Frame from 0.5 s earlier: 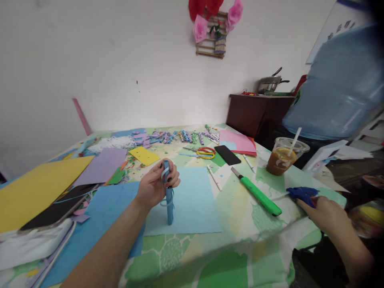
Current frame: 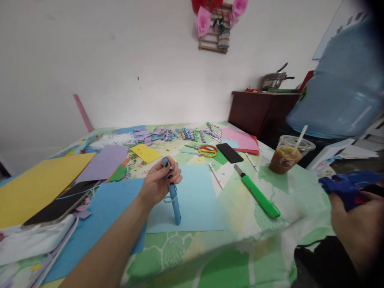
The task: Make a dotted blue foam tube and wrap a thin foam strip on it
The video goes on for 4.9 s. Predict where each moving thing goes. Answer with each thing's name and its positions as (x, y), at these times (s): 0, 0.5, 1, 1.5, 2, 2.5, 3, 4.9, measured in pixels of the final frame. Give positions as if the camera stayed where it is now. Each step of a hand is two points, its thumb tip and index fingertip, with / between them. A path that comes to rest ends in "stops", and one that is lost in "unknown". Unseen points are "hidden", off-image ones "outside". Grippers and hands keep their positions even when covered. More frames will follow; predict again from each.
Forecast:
blue hot glue gun: hidden hidden (216, 193) (209, 191) (209, 192) (210, 192) (208, 195) hidden
left hand: (175, 164)/(171, 171) (167, 157)/(186, 161) (167, 155)/(190, 166) (170, 156)/(193, 168) (169, 157)/(193, 168) (170, 157)/(192, 169) (171, 157)/(193, 170) (170, 156)/(191, 163)

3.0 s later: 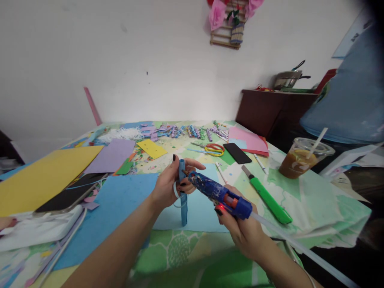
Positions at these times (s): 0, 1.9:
left hand: (182, 154)/(204, 169) (181, 152)/(202, 161)

